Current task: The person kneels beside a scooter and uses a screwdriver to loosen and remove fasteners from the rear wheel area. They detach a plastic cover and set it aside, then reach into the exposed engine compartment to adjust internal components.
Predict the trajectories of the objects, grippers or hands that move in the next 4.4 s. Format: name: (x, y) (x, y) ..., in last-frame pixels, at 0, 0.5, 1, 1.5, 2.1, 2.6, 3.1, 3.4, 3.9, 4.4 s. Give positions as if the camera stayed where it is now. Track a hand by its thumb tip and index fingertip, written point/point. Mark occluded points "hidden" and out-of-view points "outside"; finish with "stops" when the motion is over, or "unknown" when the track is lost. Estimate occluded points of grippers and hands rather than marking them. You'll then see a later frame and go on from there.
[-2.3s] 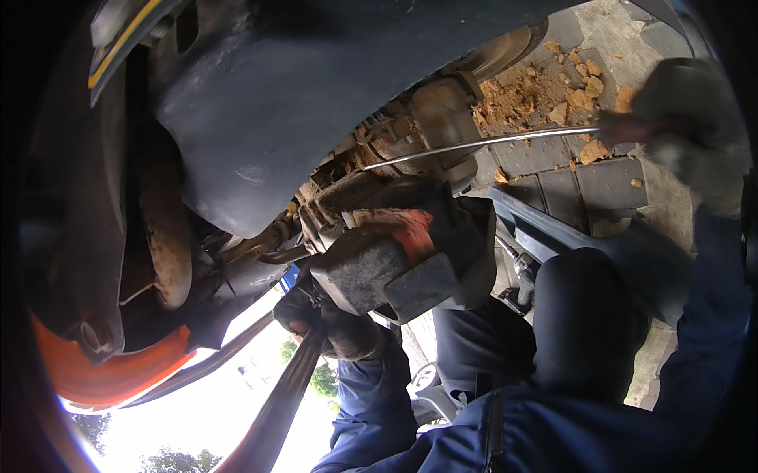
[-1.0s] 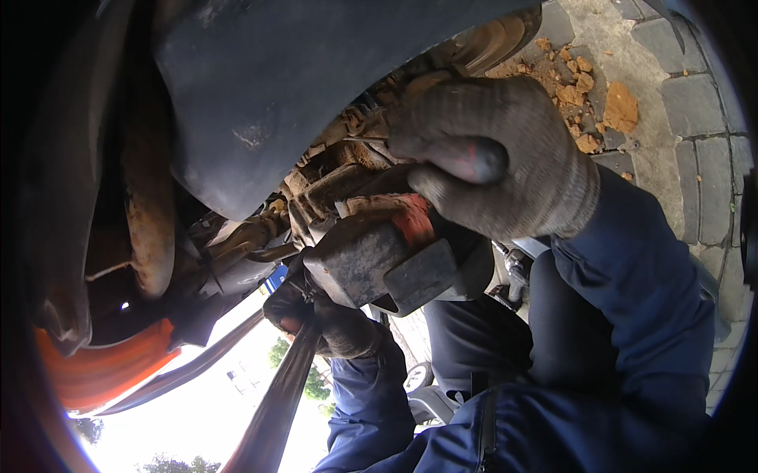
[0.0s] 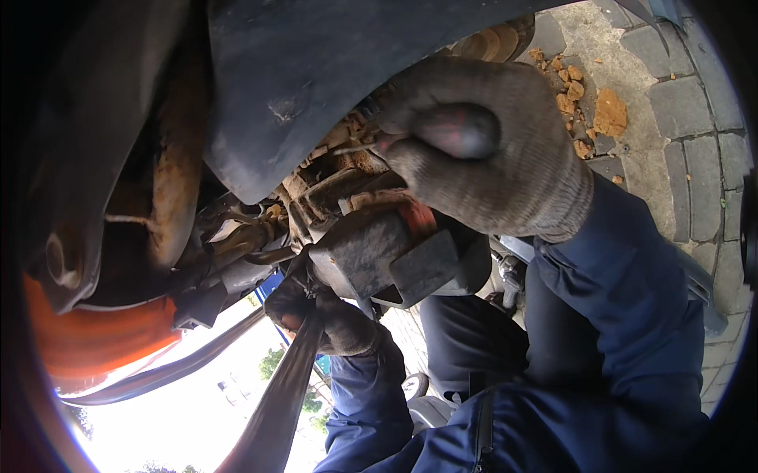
long red-handled screwdriver: (397, 142) (409, 157) (444, 157) hidden (653, 93) (608, 262) (407, 416) (539, 460) (680, 393) hidden
left hand: (298, 281)/(299, 282) (292, 298)/(299, 277) (304, 276)/(289, 263) (319, 258)/(303, 256) (338, 257)/(314, 249) (387, 287)/(362, 266) (381, 239)/(437, 176) (354, 187)/(400, 140) (405, 156)/(418, 143) (395, 180)/(420, 147)
right hand: (409, 159)/(399, 129) (430, 174)/(416, 143) (505, 167)/(492, 122) unknown

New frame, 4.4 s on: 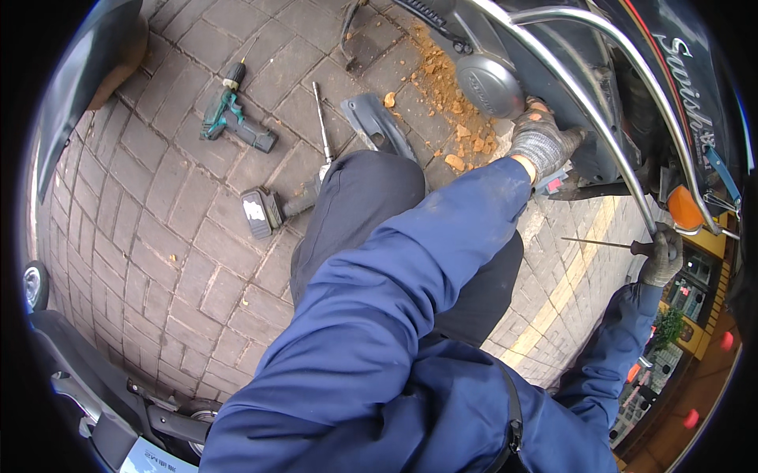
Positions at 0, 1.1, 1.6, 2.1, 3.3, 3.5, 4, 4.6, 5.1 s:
long red-handled screwdriver: (622, 246) (537, 117) (533, 126) (490, 144) (501, 140) (493, 135) (500, 131) (480, 128) (470, 137)
left hand: (578, 137)/(537, 107) (599, 140)/(560, 116) (593, 139)/(558, 111) (595, 149)/(550, 112) (580, 150)/(549, 123) (573, 150)/(545, 124) (573, 147)/(542, 115) (573, 148)/(542, 119) (565, 146)/(537, 117)
right hand: (659, 233)/(658, 227) (514, 201)/(508, 195) (487, 199)/(485, 190) (481, 203)/(479, 193) (479, 175)/(477, 165) (480, 171)/(477, 161) (483, 157)/(480, 146) (474, 152)/(471, 141) (457, 181)/(458, 166)

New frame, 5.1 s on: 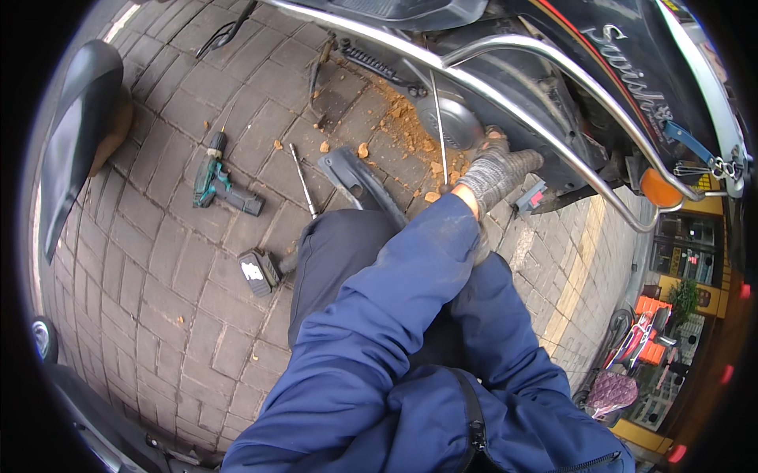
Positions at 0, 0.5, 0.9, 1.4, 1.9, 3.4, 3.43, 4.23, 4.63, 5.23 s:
long red-handled screwdriver: (445, 171) (458, 149) (465, 196) (473, 170) (461, 211) (453, 215) (450, 214) (412, 211) (456, 196) (463, 245)
left hand: (530, 162)/(500, 140) (532, 153)/(514, 144) (509, 145)/(508, 146) (495, 133)/(497, 138) (469, 119)/(460, 122) (477, 129)/(475, 134) (476, 130)/(474, 134) (464, 47)/(446, 24) (440, 22)/outside (464, 27)/(456, 5)
right hand: (439, 216)/(439, 202) (439, 205)/(434, 191) (465, 192)/(449, 204) (464, 169)/(443, 182) (455, 231)/(437, 230) (443, 229)/(430, 226) (441, 232)/(430, 228) (407, 255)/(404, 246) (449, 218)/(438, 221) (455, 272)/(441, 276)

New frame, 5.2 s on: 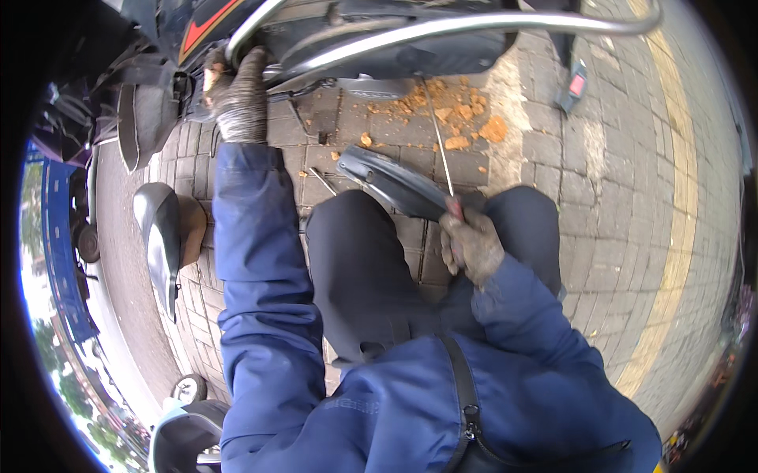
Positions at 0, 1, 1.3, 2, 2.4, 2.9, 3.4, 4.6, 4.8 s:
long red-handled screwdriver: (449, 183) (441, 281) (581, 362) (647, 385) (644, 409) (658, 413) hidden hidden hidden
left hand: (256, 50)/(243, 45) (285, 162)/(280, 150) (331, 341)/(330, 322) (325, 340)/(327, 337) (641, 310)/(625, 292) (628, 231)/(616, 238) (674, 126)/(662, 125) unknown
right hand: (447, 215)/(441, 224) (446, 356)/(449, 332) (554, 417)/(557, 407) (626, 425)/(623, 425) (646, 405)/(642, 402) (657, 411)/(651, 414) unknown

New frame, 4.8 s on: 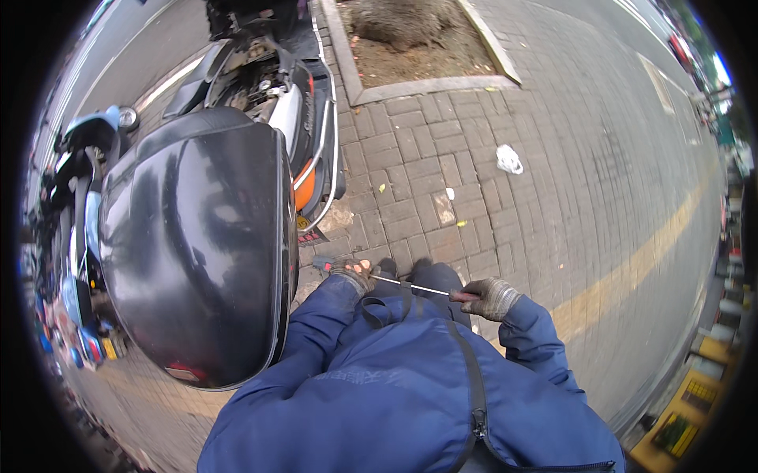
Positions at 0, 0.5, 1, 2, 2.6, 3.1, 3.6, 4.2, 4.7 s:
long red-handled screwdriver: (436, 292) (447, 149) (339, 25) hidden hidden (246, 78) (236, 89) (240, 79) (241, 79)
left hand: (376, 271)/(364, 270) (360, 217)/(349, 228) (360, 125)/(355, 129) (309, 57)/(305, 63) (282, 50)/(283, 57) (275, 69)/(278, 77) (269, 79)/(285, 93) (291, 91)/(303, 105) (296, 94)/(310, 101)
right hand: (461, 309)/(458, 295) (483, 146)/(474, 140) (379, 16)/(366, 16) (241, 80)/(238, 84) (235, 96)/(232, 98) (248, 72)/(247, 76) (234, 88)/(234, 85) (240, 73)/(239, 75) (243, 69)/(242, 74)

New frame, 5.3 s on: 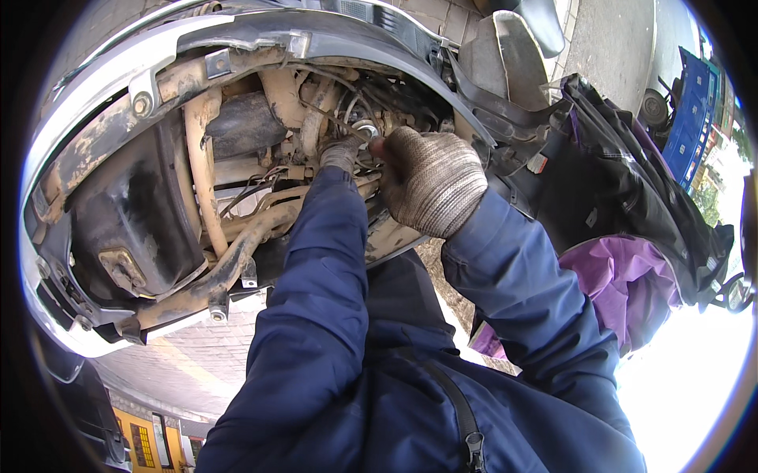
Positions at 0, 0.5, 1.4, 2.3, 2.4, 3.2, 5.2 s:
left hand: (365, 139)/(340, 135) (363, 136)/(337, 126) (362, 133)/(336, 117) (368, 134)/(343, 115) (368, 134)/(343, 115) (372, 134)/(348, 120) unknown
right hand: (393, 173)/(387, 151) (393, 170)/(388, 152) (397, 169)/(391, 152) (398, 169)/(395, 154) (398, 168)/(394, 152) (404, 164)/(398, 152) (408, 161)/(401, 147)

